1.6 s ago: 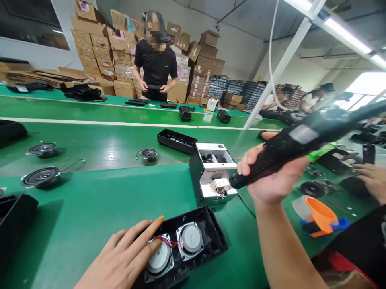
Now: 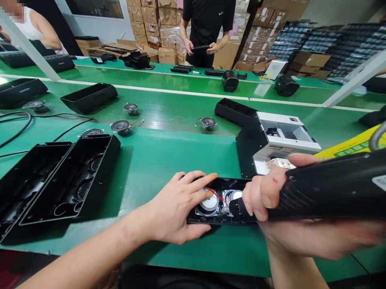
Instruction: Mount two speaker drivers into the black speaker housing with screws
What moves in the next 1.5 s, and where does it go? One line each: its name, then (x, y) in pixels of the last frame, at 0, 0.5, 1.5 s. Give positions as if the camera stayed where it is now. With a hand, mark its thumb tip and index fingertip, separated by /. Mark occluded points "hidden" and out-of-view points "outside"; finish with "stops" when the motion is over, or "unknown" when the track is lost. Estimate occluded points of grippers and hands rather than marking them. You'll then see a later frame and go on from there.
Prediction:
black electric screwdriver: (323, 189) (328, 214) outside
left hand: (207, 230)/(214, 200) (209, 235)/(213, 202) (196, 223)/(212, 194)
right hand: outside/(292, 159) (369, 255)/(269, 187) unknown

